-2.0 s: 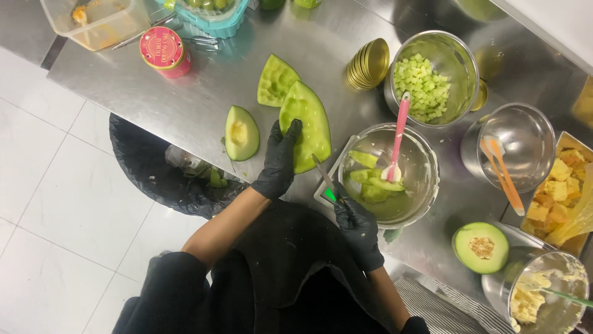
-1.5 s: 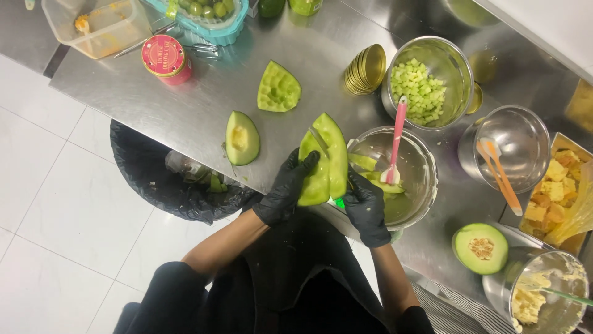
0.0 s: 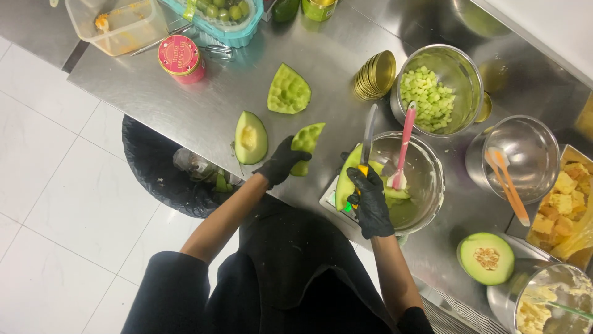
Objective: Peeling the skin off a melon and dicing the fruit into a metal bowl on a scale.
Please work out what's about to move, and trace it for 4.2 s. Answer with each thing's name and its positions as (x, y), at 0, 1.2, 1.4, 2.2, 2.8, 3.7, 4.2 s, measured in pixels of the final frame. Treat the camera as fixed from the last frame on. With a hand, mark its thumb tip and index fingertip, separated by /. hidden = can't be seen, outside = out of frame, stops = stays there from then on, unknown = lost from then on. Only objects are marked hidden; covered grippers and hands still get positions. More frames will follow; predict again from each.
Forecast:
yellow-handled knife: (366, 153) (322, 171) (326, 173) (322, 173) (315, 186) (309, 191) (321, 187)
scooped melon wedge: (306, 147) (282, 134) stops
long melon slice: (347, 176) (306, 142) (307, 143) (321, 166) (316, 179) (317, 188) (325, 205)
left hand: (308, 155)/(305, 141) (287, 110)/(300, 123) (285, 114)/(298, 125) (309, 136)/(324, 143) (312, 117)/(322, 130) (319, 124)/(323, 140) (340, 143)/(346, 161)
right hand: (350, 171)/(349, 162) (328, 199)/(332, 173) (327, 198)/(332, 170) (331, 199)/(336, 174) (331, 211)/(333, 192) (330, 215)/(328, 191) (341, 214)/(344, 180)

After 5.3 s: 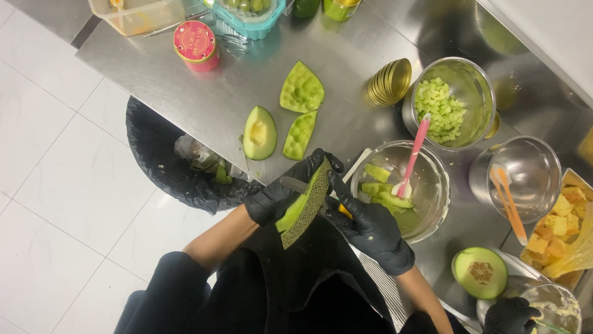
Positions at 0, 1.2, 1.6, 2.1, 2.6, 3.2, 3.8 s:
yellow-handled knife: (306, 189) (312, 173) (223, 173) (241, 193) (307, 202) (347, 197) (335, 175)
scooped melon wedge: (299, 135) (299, 135) (299, 135) (299, 135) (315, 130) (339, 129) (342, 142)
long melon slice: (305, 204) (295, 199) (158, 155) (356, 164) (397, 181) stops
left hand: (325, 188)/(339, 170) (289, 173)/(317, 170) (141, 152)/(145, 141) (342, 165)/(338, 135) (315, 145)/(300, 106) (325, 106)/(337, 109) (328, 127)/(335, 125)
right hand: (330, 217)/(333, 179) (322, 192)/(319, 167) (243, 180)/(240, 171) (261, 201)/(263, 186) (317, 222)/(318, 203) (348, 217)/(344, 198) (343, 199)/(348, 188)

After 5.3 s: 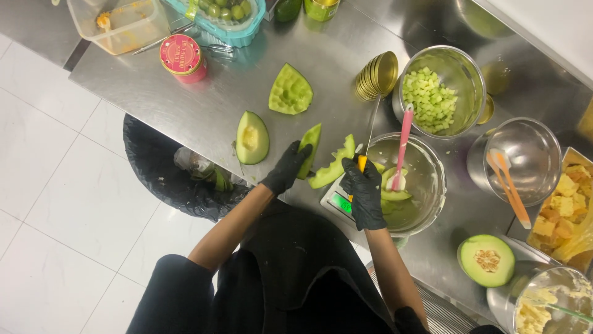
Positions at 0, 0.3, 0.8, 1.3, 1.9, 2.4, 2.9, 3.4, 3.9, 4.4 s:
yellow-handled knife: (367, 147) (356, 143) (339, 162) (328, 178) (328, 172) (325, 168) (306, 184) (309, 188) (315, 178) (324, 167)
scooped melon wedge: (309, 148) (305, 134) hidden hidden hidden (295, 142) stops
notched melon slice: (335, 165) (331, 166) (306, 141) (304, 137) (309, 144) (323, 171) (317, 175) (317, 183) (322, 197) (322, 203)
left hand: (312, 148)/(315, 145) (304, 140)/(293, 126) (280, 113)/(318, 112) (277, 100)/(304, 102) (286, 105)/(305, 123) (320, 118)/(323, 143) (312, 111)/(326, 127) (317, 117)/(324, 137) (325, 134)/(336, 153) (325, 145)/(339, 159)
right hand: (345, 162)/(350, 164) (342, 163)/(342, 158) (339, 184)/(353, 160) (329, 192)/(319, 195) (325, 189)/(332, 162) (326, 198)/(335, 166) (330, 211)/(332, 175) (329, 214)/(327, 177) (337, 204)/(339, 173) (348, 199)/(344, 168)

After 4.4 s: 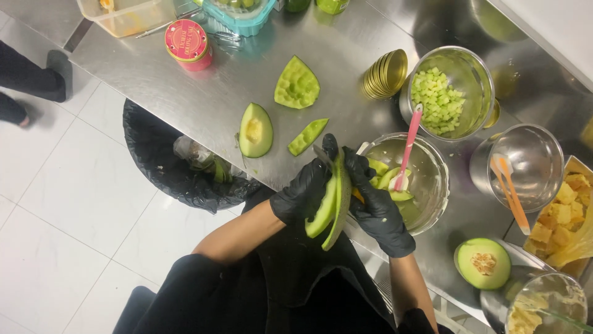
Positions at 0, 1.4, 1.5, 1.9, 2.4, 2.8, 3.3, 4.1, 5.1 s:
yellow-handled knife: (332, 166) (239, 192) (238, 192) (231, 194) (261, 205) (299, 193) (328, 189) (333, 179) (354, 163)
scooped melon wedge: (308, 136) (308, 136) (308, 136) (308, 136) (322, 130) (310, 118) (309, 133) (306, 146) (322, 150)
notched melon slice: (327, 202) (201, 172) (238, 162) (387, 178) stops
left hand: (335, 144)/(348, 159) (176, 169)/(164, 135) (217, 155)/(205, 125) (346, 157)/(347, 131) (316, 142)/(318, 123) (300, 90)/(316, 92) (287, 103)/(308, 98) (291, 112)/(303, 125) (311, 134)/(324, 132)
right hand: (354, 199)/(352, 168) (241, 190)/(239, 193) (243, 193)/(241, 194) (256, 203)/(256, 199) (270, 210)/(270, 203) (314, 219)/(314, 208) (335, 197)/(330, 177) (336, 194)/(324, 196) (366, 180)/(349, 199)

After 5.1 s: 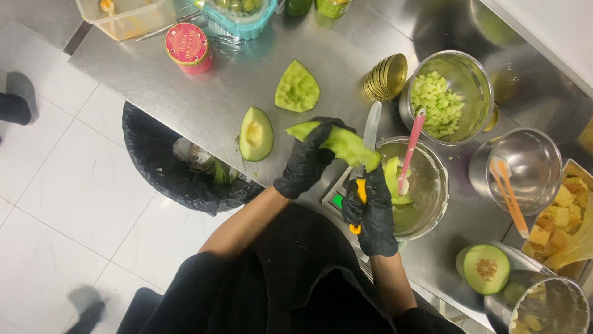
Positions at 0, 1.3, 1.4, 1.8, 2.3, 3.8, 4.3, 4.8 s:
yellow-handled knife: (365, 158) (316, 173) (323, 173) (308, 192) (317, 184) (269, 159) (214, 173) (189, 188)
scooped melon wedge: (339, 143) (325, 178) (325, 179) (316, 192) (326, 198) (268, 203) (200, 219) (152, 238)
left hand: (325, 128)/(337, 125) (326, 122)/(333, 139) (321, 123)/(330, 137) (340, 131)/(338, 150) (340, 132)/(341, 157) (268, 178)/(285, 154) (199, 200)/(221, 192) (151, 214)/(172, 217)
right hand: (377, 174)/(360, 194) (337, 206)/(339, 178) (338, 206)/(340, 172) (340, 224)/(339, 190) (346, 215)/(347, 193) (303, 194)/(287, 162) (245, 194)/(230, 168) (209, 193)/(199, 186)

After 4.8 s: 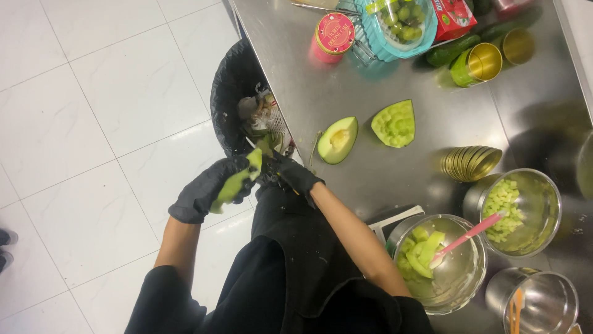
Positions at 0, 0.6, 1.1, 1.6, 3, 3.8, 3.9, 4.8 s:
yellow-handled knife: (259, 151) (314, 205) (375, 264) outside (459, 254) (432, 244) (433, 240) (406, 224)
scooped melon wedge: (237, 181) (376, 210) (434, 251) hidden hidden hidden hidden hidden
metal bowl with pink spatula: (437, 263) (437, 263) (437, 263) (451, 260) (397, 179) (402, 178) stops
left hand: (242, 159)/(252, 171) (386, 205)/(404, 180) (424, 248)/(441, 237) (448, 243)/(452, 242) (361, 151)/(358, 143) (394, 200)/(393, 190) (410, 203)/(408, 198) (396, 188)/(399, 193)
right hand: (273, 166)/(266, 154) (318, 231)/(322, 219) (371, 297)/(384, 277) outside (444, 258)/(448, 246) (423, 258)/(425, 243) (424, 258)/(427, 242) (398, 237)/(405, 225)

